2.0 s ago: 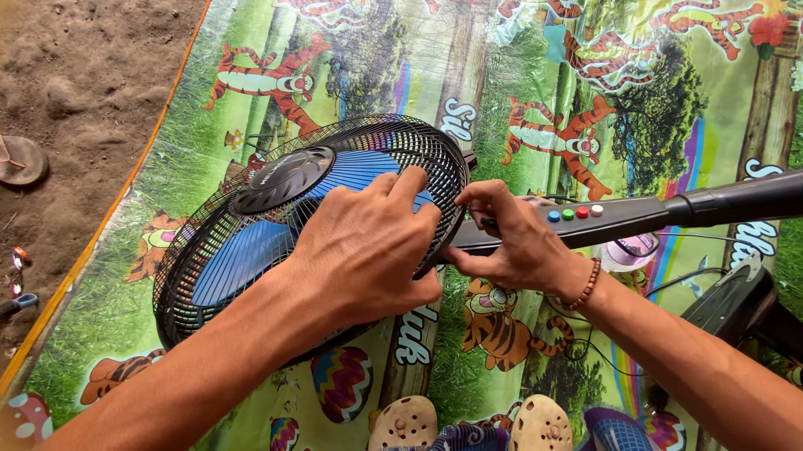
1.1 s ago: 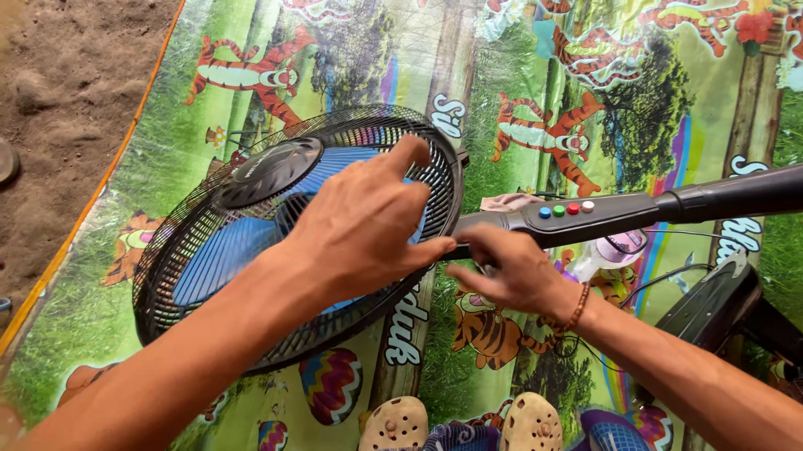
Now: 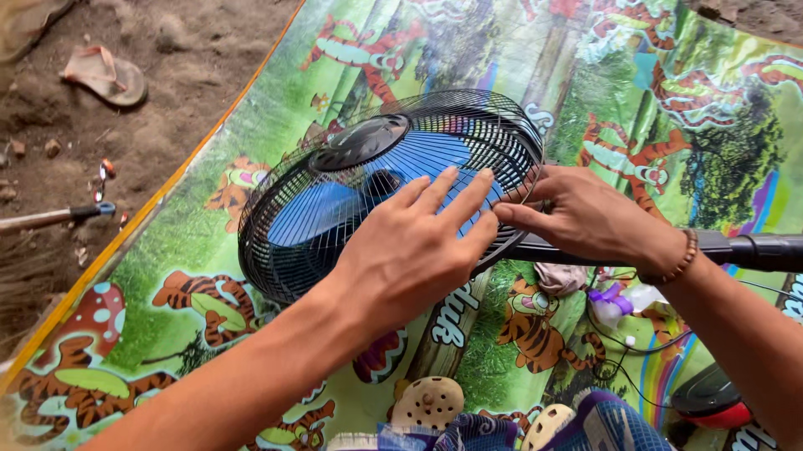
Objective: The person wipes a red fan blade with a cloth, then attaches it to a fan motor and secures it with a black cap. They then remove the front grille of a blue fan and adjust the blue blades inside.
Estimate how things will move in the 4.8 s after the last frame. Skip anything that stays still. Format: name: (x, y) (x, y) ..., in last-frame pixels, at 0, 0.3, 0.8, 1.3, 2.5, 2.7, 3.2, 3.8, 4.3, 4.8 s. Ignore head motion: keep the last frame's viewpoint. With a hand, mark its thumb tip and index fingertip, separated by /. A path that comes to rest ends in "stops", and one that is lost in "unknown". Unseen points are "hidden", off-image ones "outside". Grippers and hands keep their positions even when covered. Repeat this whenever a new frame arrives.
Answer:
black wire front fan grille: (361, 143) (351, 146) (367, 112) (566, 42) (663, 83) (647, 87) stops
black stand fan with rear guard: (527, 241) (527, 241) (527, 241) (527, 241) (546, 248) (548, 242) (550, 200) (535, 207) (565, 191) (633, 158)
left hand: (467, 244)/(494, 194) (397, 283)/(379, 199) (309, 200)/(313, 152) (486, 283)/(499, 208) (556, 229)/(567, 174) (568, 244)/(579, 181) (550, 171)/(550, 149) (332, 164)/(283, 146) (286, 129)/(268, 139) (381, 150)/(337, 98)
right hand: (499, 206)/(511, 204) (512, 199)/(488, 195) (553, 93)/(524, 107) (745, 111)/(734, 101) (615, 209)/(599, 211) (599, 227)/(576, 235) (557, 227)/(555, 235) (515, 236)/(538, 198) (552, 201)/(555, 195) (596, 203)/(606, 195)

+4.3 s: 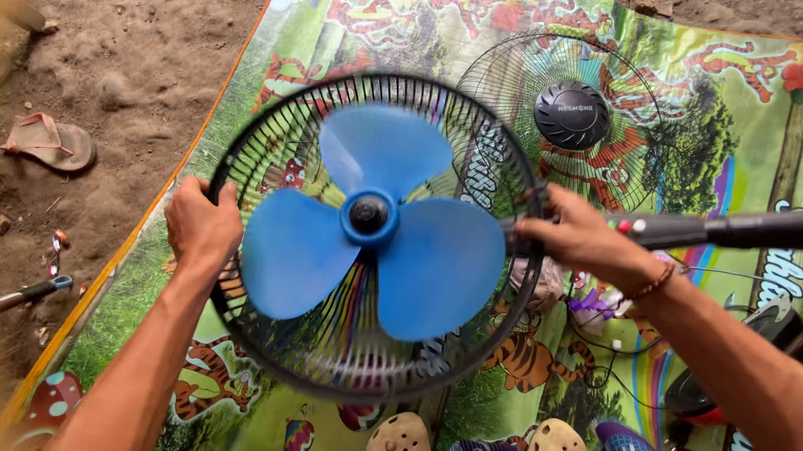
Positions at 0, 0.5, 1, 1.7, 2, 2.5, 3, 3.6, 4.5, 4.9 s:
black stand fan with rear guard: (532, 233) (599, 188) (602, 176) stops
blue fan blade: (371, 223) (371, 223) (371, 223) (438, 192) (432, 193) (430, 195) stops
black blade cap: (368, 213) (368, 213) (431, 212) (430, 207) (429, 207) stops
left hand: (233, 183)/(215, 195) (337, 197)/(280, 154) (427, 222)/(445, 203) (427, 221)/(434, 209) (439, 223)/(426, 216) (416, 229)/(433, 218) (428, 231)/(430, 214) (410, 232)/(415, 200) (426, 239)/(445, 220) (433, 233)/(431, 206)
right hand: (521, 227)/(524, 217) (565, 219)/(574, 207) (540, 357)/(542, 353) (469, 210)/(478, 165) (459, 213)/(473, 182) (463, 213)/(473, 194) (465, 217)/(474, 196) (469, 217)/(476, 195) (469, 220)/(476, 194) (472, 221)/(475, 203)

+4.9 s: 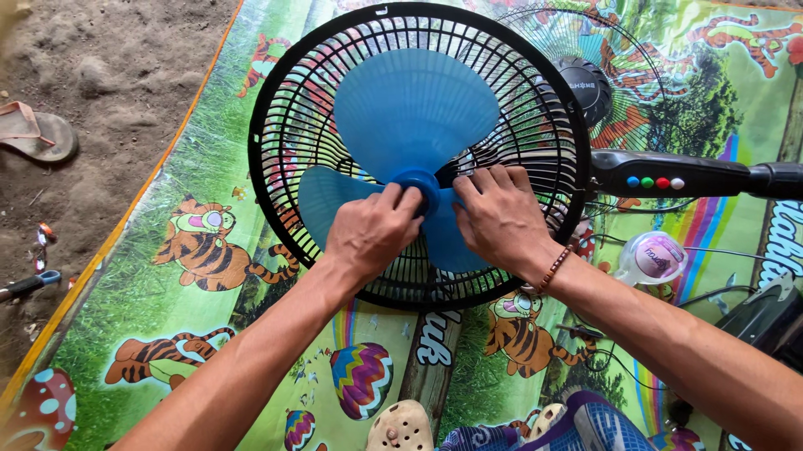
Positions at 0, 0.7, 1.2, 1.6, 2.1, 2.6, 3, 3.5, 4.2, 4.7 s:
black blade cap: (414, 202) (406, 193) (407, 194) (410, 195) (412, 195) (410, 196) (410, 190) (379, 196) (410, 243) (413, 240)
left hand: (419, 222)/(415, 194) (403, 213)/(418, 196) (409, 207)/(413, 196) (420, 222)/(407, 187) (412, 217)/(416, 209) (405, 210)/(415, 202) (418, 212)/(400, 190) (389, 210)/(367, 187) (412, 258)/(410, 181) (401, 249)/(418, 201)
right hand: (458, 210)/(462, 191) (453, 220)/(458, 202) (451, 223)/(460, 208) (452, 226)/(464, 210) (445, 235)/(466, 225) (443, 234)/(463, 225) (444, 233)/(463, 226) (443, 236)/(457, 219) (441, 195)/(444, 190) (443, 204)/(449, 196)

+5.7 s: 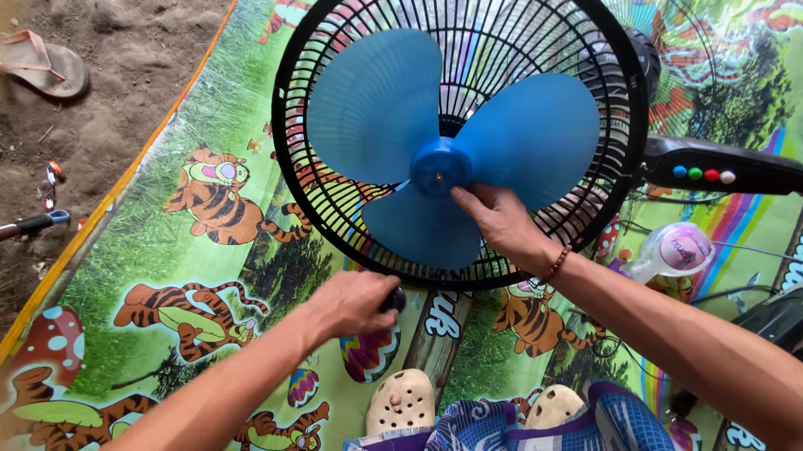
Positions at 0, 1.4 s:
black blade cap: (393, 299) (420, 330)
left hand: (393, 315)/(387, 294) (435, 205)/(389, 146)
right hand: (457, 194)/(450, 199) (470, 209)/(473, 184)

